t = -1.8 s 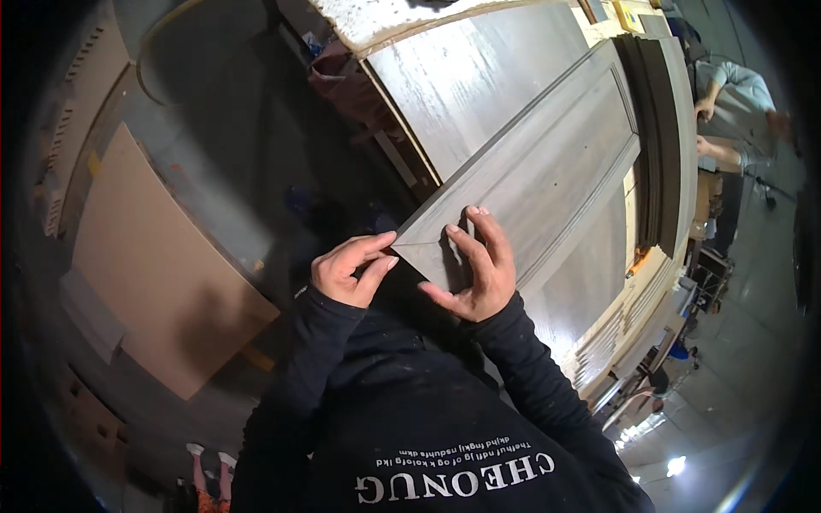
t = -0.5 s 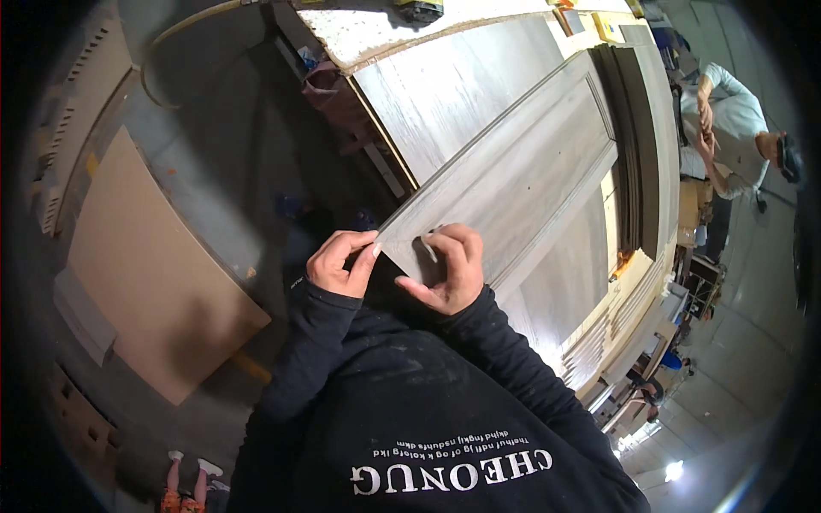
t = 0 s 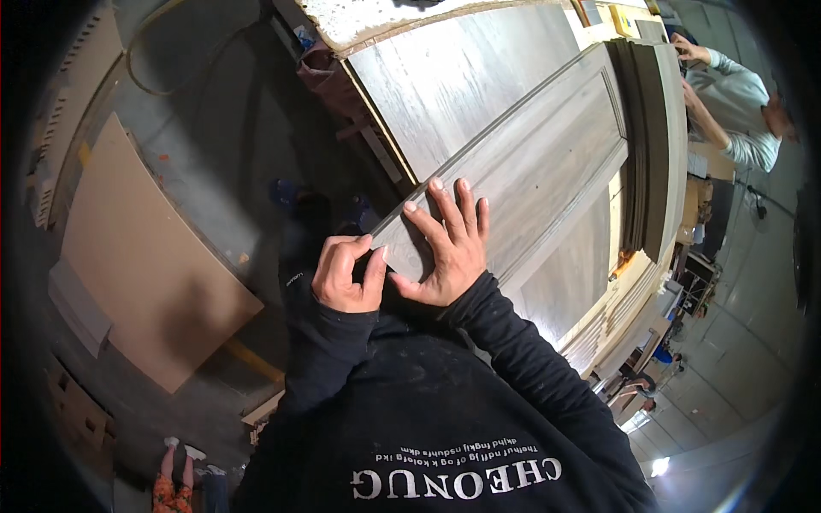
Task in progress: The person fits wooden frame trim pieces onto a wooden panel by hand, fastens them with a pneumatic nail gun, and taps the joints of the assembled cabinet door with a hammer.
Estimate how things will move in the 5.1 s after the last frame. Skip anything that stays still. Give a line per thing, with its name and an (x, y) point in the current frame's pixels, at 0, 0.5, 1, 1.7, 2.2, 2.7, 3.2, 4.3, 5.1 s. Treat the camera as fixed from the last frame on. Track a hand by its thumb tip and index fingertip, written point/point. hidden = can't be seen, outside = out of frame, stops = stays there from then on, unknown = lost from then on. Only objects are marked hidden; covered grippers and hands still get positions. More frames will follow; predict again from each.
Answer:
gray wooden cabinet door: (532, 177) (531, 178) (531, 172) (534, 187) (535, 183) (537, 179) (538, 177) (534, 156) (518, 196)
yellow pneumatic nail gun: outside outside outside (335, 77) (279, 225) (280, 237) (276, 241) outside outside
left hand: (380, 252)/(368, 243) (369, 264)/(361, 254) (351, 264)/(357, 255) (325, 68)/(355, 25) (262, 247)/(288, 219) (280, 253)/(288, 229) (274, 251)/(280, 229) outside (457, 97)/(451, 65)
right hand: (399, 272)/(408, 204) (396, 281)/(402, 215) (396, 287)/(401, 224) (395, 285)/(396, 223) (394, 297)/(396, 237) (396, 300)/(399, 241) (396, 298)/(400, 239) (413, 235)/(476, 201) (393, 279)/(411, 268)

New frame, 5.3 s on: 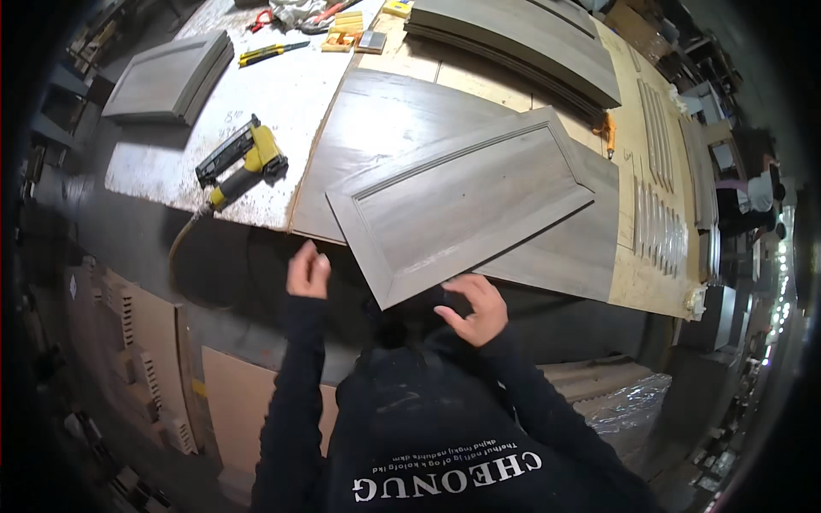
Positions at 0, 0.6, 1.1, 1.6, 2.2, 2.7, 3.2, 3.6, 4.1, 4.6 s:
gray wooden cabinet door: (462, 199) (460, 192) (459, 195) (425, 198) (414, 197) (414, 198) (412, 198) (412, 196) (413, 197) (420, 198)
left hand: (323, 259)/(311, 244) (367, 282)/(362, 270) (390, 280)/(383, 272) (397, 284)/(390, 281) (391, 300)/(384, 296) stops
right hand: (445, 306)/(454, 282) (399, 271)/(387, 247) (415, 276)/(407, 249) (403, 288)/(409, 245) (402, 283)/(385, 244) (406, 284)/(384, 250) (405, 284)/(384, 248) (409, 288)/(401, 255) (408, 284)/(402, 262) (412, 287)/(404, 262)

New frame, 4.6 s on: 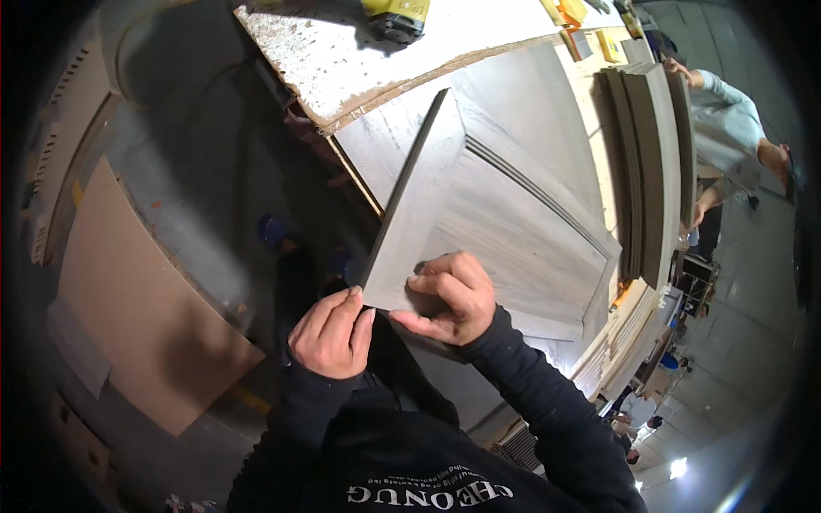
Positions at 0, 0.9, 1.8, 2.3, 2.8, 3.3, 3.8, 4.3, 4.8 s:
gray wooden cabinet door: (503, 233) (508, 243) (518, 251) (508, 244) (509, 239) (512, 233) (510, 232) (512, 232) (532, 250)
yellow pneumatic nail gun: (395, 17) (395, 17) (395, 17) (370, 13) (267, 310) (279, 309) (278, 312) (283, 313) (265, 267)
left hand: (362, 311)/(357, 294) (374, 295)/(363, 284) (342, 296)/(344, 292) (348, 37)/outside (240, 341)/(274, 304) (271, 327)/(286, 299) (271, 326)/(286, 299) (272, 329)/(286, 300) (259, 296)/(276, 258)
right hand: (406, 314)/(422, 281) (403, 298)/(383, 231) (399, 304)/(377, 239) (397, 309)/(374, 246) (403, 323)/(381, 261) (404, 317)/(400, 265) (405, 319)/(401, 267) (404, 323)/(400, 267) (397, 314)/(380, 242)

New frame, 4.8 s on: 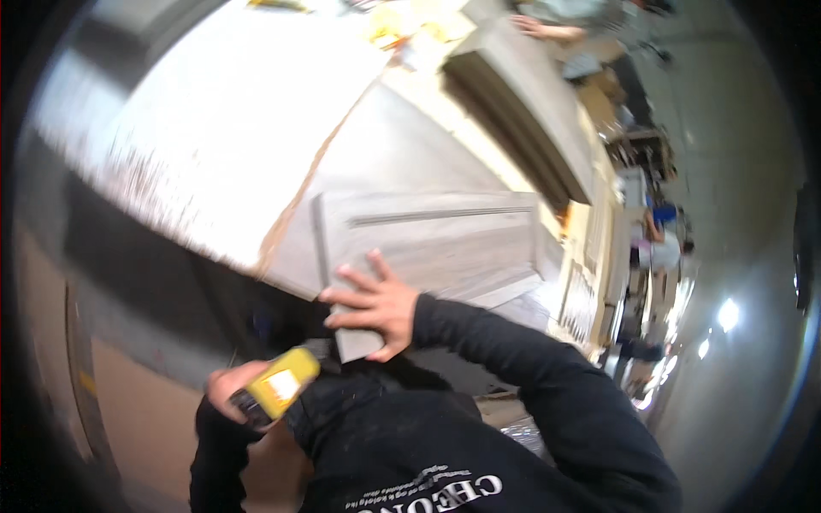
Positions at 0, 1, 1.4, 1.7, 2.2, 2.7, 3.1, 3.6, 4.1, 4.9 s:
gray wooden cabinet door: (443, 256) (400, 244) (426, 242) (423, 239) (397, 245) (412, 250) stops
yellow pneumatic nail gun: (277, 386) (198, 183) stops
left hand: (284, 400)/(279, 373) (343, 155)/(335, 118) (298, 368)/(289, 324) (230, 383)/(213, 350) (325, 366)/(296, 345) (346, 369)/(317, 359) (358, 366)/(321, 360) (358, 366)/(334, 356) (363, 367)/(342, 357) (367, 368)/(345, 362)
right hand: (375, 355)/(334, 318) (481, 335)/(483, 331) (502, 313)/(514, 302) (491, 302)/(497, 292) (439, 323)/(452, 292) (381, 372)/(377, 340) (383, 372)/(378, 343) (377, 375)/(349, 331) (380, 364)/(350, 328) (383, 363)/(352, 328)

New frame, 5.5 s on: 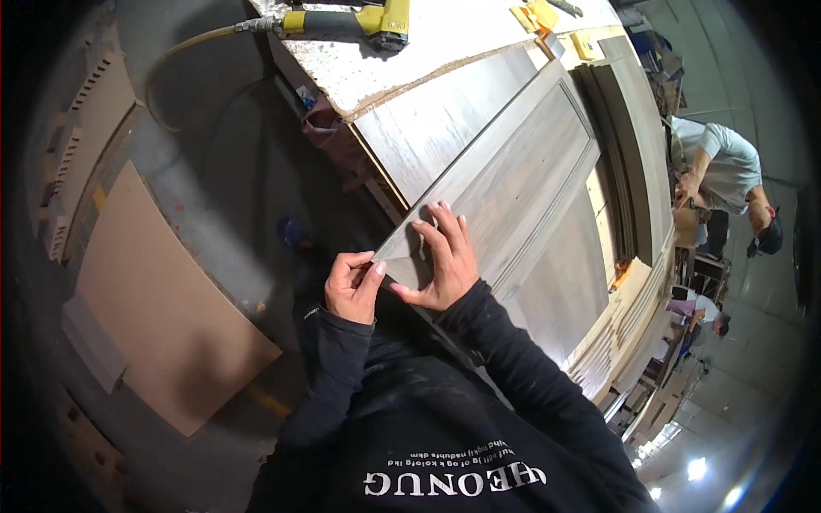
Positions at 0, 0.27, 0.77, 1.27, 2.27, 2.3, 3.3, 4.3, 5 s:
yellow pneumatic nail gun: (353, 22) (353, 22) (353, 22) (353, 22) (278, 236) (278, 238) (295, 255) (289, 263) (295, 202)
left hand: (379, 264)/(371, 256) (381, 263)/(374, 246) (378, 274)/(370, 253) (353, 246)/(347, 229) (274, 261)/(289, 234) (275, 263)/(290, 236) (286, 278)/(304, 253) (278, 287)/(296, 261) (283, 216)/(294, 196)
right hand: (401, 282)/(420, 222) (403, 284)/(426, 235) (402, 284)/(419, 242) (399, 284)/(417, 237) (399, 305)/(413, 255) (400, 306)/(414, 256) unknown

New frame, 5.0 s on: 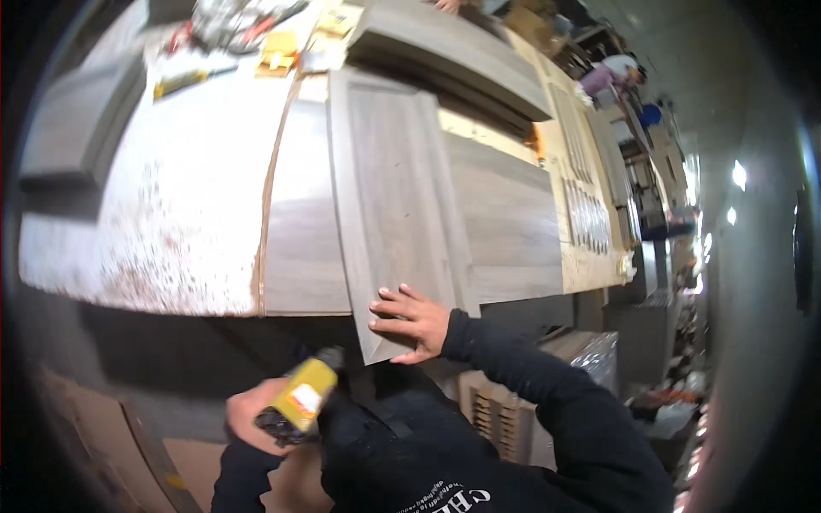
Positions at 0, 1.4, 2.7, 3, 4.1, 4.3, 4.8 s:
gray wooden cabinet door: (399, 205) (454, 163) (473, 163) (472, 171) (436, 209) (416, 208) (416, 208)
yellow pneumatic nail gun: (299, 399) (311, 198) stops
left hand: (303, 408)/(292, 392) (238, 44)/(244, 52) (229, 62)/(223, 83) (227, 79)/(222, 87) (259, 268)/(258, 253) (243, 261)/(233, 252) (239, 269)/(232, 260)
right hand: (400, 355)/(377, 318) (543, 214)/(549, 208) (577, 181)/(579, 175) (577, 182)/(576, 174) (523, 267)/(529, 252) (511, 265)/(513, 253) (508, 267)/(512, 262)

